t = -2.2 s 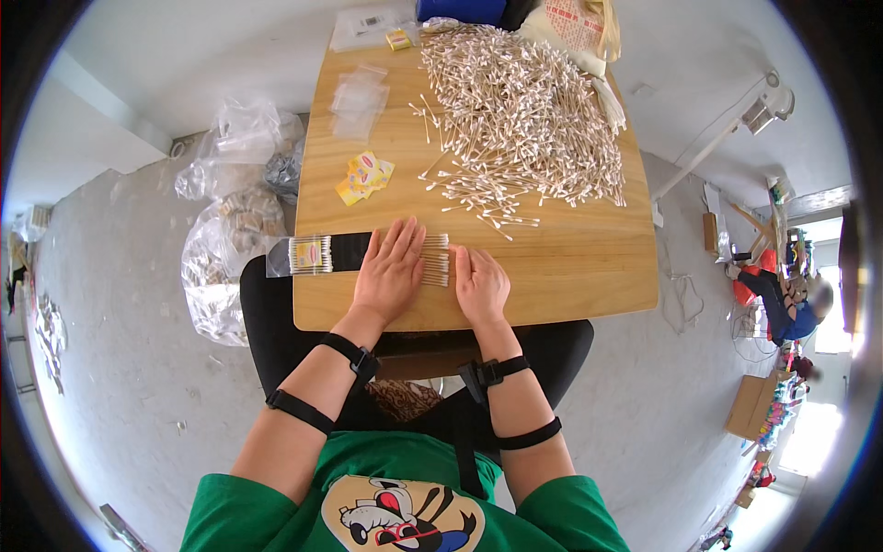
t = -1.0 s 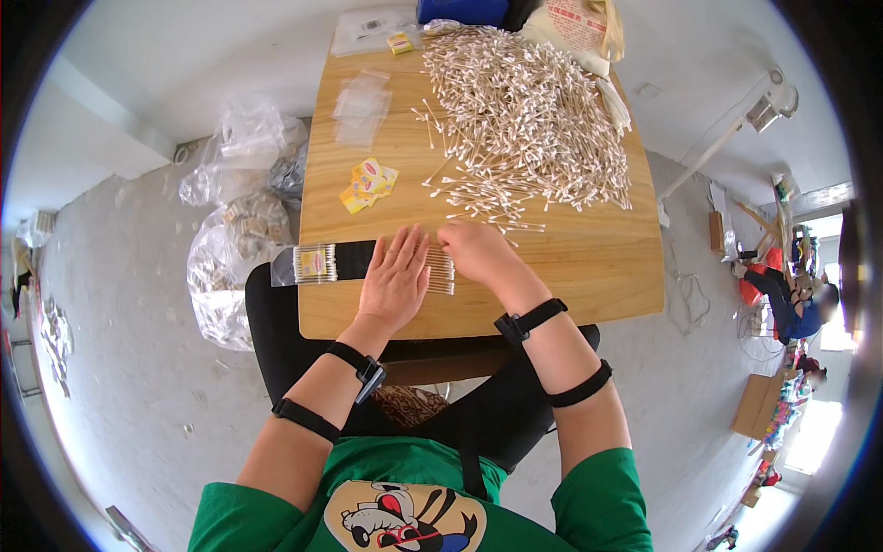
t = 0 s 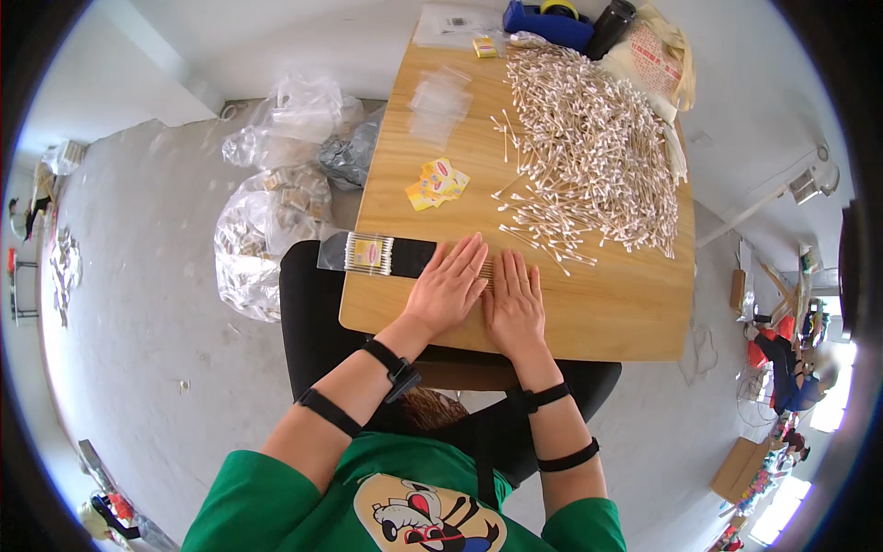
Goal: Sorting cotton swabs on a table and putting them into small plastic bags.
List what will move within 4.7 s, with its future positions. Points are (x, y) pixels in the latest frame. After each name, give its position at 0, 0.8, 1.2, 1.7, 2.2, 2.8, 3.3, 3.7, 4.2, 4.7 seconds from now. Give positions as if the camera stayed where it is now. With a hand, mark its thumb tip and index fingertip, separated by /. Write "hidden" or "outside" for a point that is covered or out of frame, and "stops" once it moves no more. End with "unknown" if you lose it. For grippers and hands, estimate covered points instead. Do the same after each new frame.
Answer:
row of cotton swabs: (487, 269) (421, 265) (409, 263) (395, 260) (398, 257) (379, 255) hidden hidden hidden hidden
small clear plastic bag with yellow label: (362, 253) (373, 255) (371, 254) (371, 254) (366, 253) (357, 248) (362, 249) (337, 245) (362, 251) (362, 251)
left hand: (481, 282)/(483, 245) (370, 250)/(367, 214) (371, 251)/(368, 215) (367, 245)/(365, 211) (311, 223)/(343, 202) (303, 227)/(341, 208) (309, 228)/(344, 206) (399, 253)/(390, 212) (503, 233)/(512, 222) (467, 262)/(470, 251)
right hand: (487, 292)/(501, 257) (428, 281)/(437, 242) (418, 281)/(425, 239) (398, 276)/(408, 237) (423, 241)/(424, 215) (390, 242)/(403, 220) (394, 243)/(402, 218) (503, 265)/(515, 252) (537, 278)/(541, 278) (509, 281)/(511, 278)

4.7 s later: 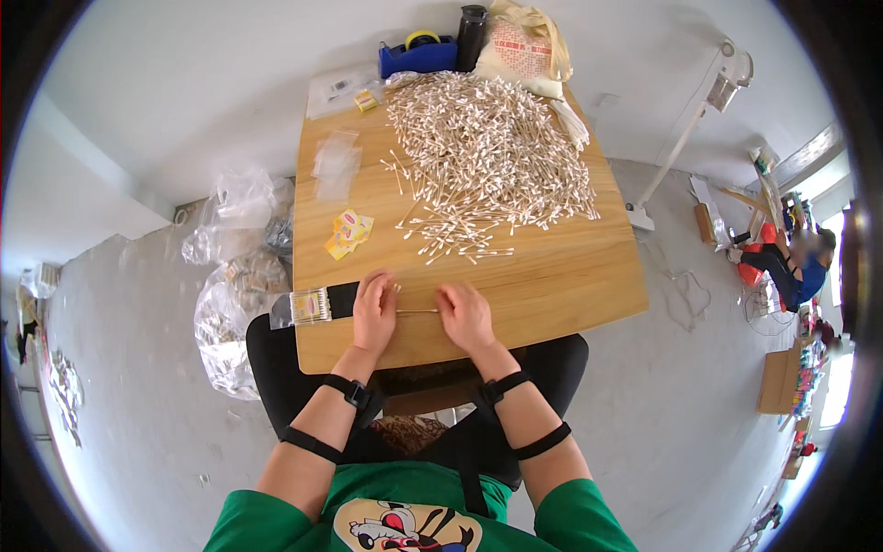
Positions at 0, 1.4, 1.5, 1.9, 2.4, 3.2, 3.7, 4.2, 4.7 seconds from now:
row of cotton swabs: (417, 312) (431, 309) (429, 309) (429, 309) (427, 305) (430, 305) stops
left hand: (396, 292)/(395, 282) (405, 293)/(412, 276) (401, 290)/(404, 274) (411, 271)/(411, 256) (411, 288)/(409, 285) (420, 259)/(414, 250) (411, 284)/(411, 276) (423, 290)/(419, 283) (420, 290)/(417, 282)
right hand: (440, 297)/(441, 294) (472, 265)/(477, 261) (468, 265)/(474, 263) (451, 292)/(456, 291) (447, 293)/(447, 288) (454, 287)/(454, 279) (459, 283)/(458, 280) (457, 279)/(457, 277) (470, 277)/(475, 275)

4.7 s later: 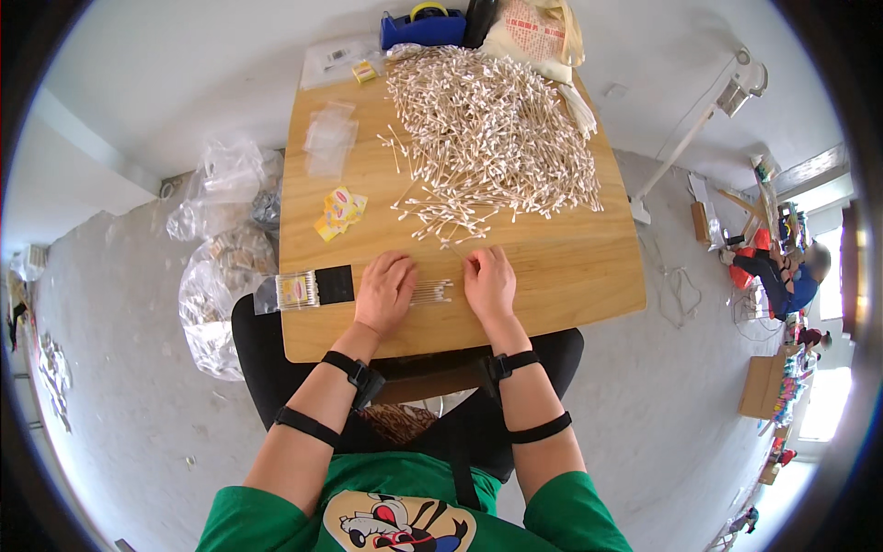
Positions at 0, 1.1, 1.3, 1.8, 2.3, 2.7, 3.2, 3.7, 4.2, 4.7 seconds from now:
left hand: (414, 275)/(411, 265) (376, 252)/(378, 244) (373, 256)/(374, 250) (381, 265)/(382, 261) (404, 245)/(399, 243) (407, 249)/(402, 244) (391, 242)/(387, 241) (382, 234)/(379, 235) (399, 268)/(396, 264) (394, 258)/(408, 240)
right hand: (466, 262)/(471, 261) (475, 263)/(478, 263) (459, 260)/(462, 260) (444, 268)/(443, 262) (453, 250)/(452, 248) (473, 243)/(473, 241) (472, 251)/(474, 247) (473, 250)/(472, 249) (457, 255)/(445, 248) (440, 260)/(430, 245)

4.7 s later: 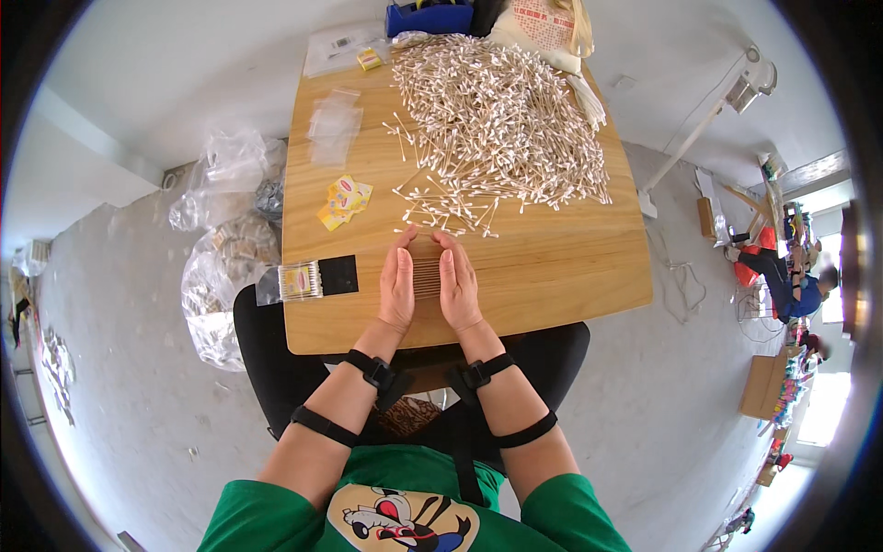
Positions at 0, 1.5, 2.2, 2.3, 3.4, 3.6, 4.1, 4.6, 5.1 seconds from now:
left hand: (400, 248)/(414, 230) (423, 285)/(421, 250) (422, 285)/(422, 250) unknown
right hand: (447, 251)/(437, 235) (463, 279)/(459, 286) (461, 274)/(457, 280) (461, 274)/(457, 279) (460, 265)/(455, 266) (461, 265)/(457, 269) (450, 249)/(452, 252) (439, 297)/(440, 266) (447, 295)/(451, 260)

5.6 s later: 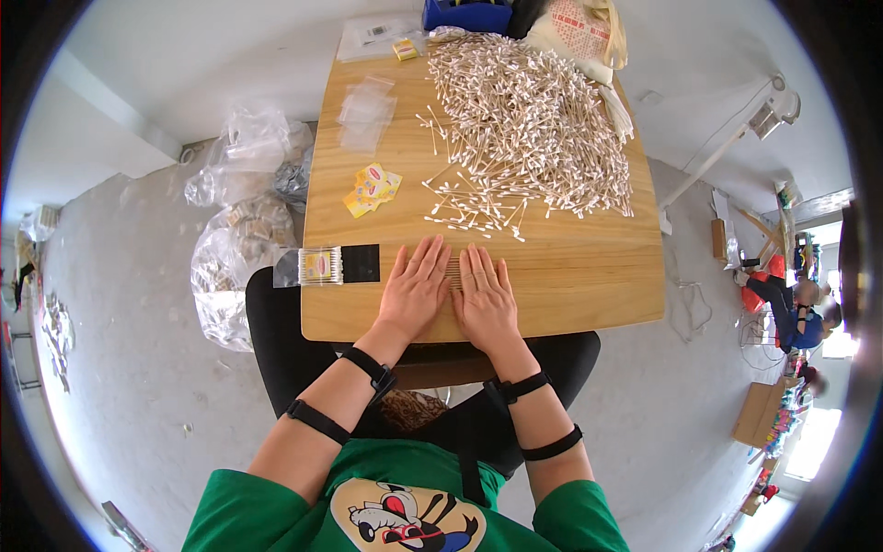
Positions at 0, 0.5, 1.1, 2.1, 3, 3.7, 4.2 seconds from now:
row of cotton swabs: (454, 273) (453, 273) (451, 274) (375, 270) (352, 268) (345, 266) (329, 265)

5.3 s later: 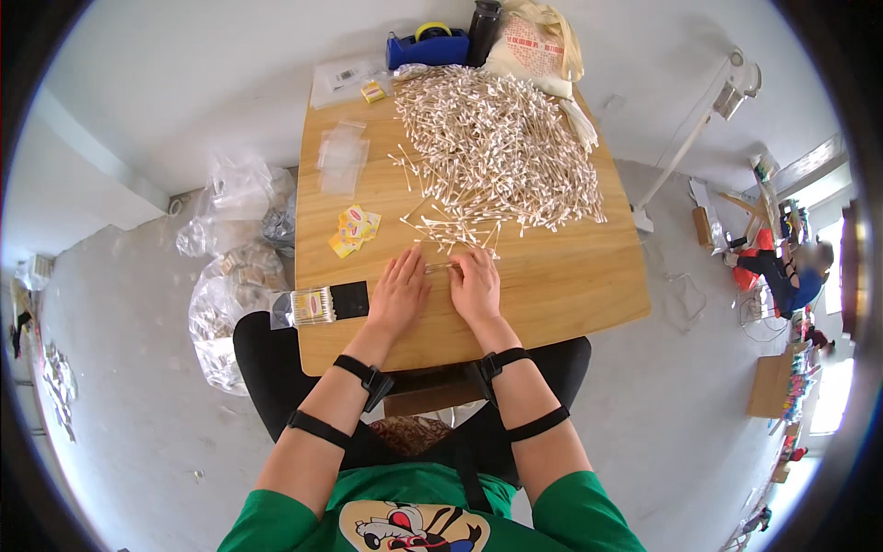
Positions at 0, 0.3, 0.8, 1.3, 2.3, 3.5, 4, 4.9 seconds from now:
row of cotton swabs: (437, 268) (426, 295) (429, 295) (430, 295) (425, 298) (432, 300) stops
left hand: (424, 284)/(420, 256) (412, 312)/(408, 283) (419, 318)/(413, 283) (422, 320)/(418, 281) (384, 261)/(379, 261) (425, 309)/(421, 281) (423, 310)/(417, 287) (423, 308)/(417, 278)
right hand: (453, 267)/(455, 258) (445, 295)/(444, 287) (481, 285)/(481, 283) (447, 279)/(439, 278) (480, 257)/(484, 250) (448, 285)/(449, 281) (490, 266)/(498, 254) (492, 268)/(501, 262)

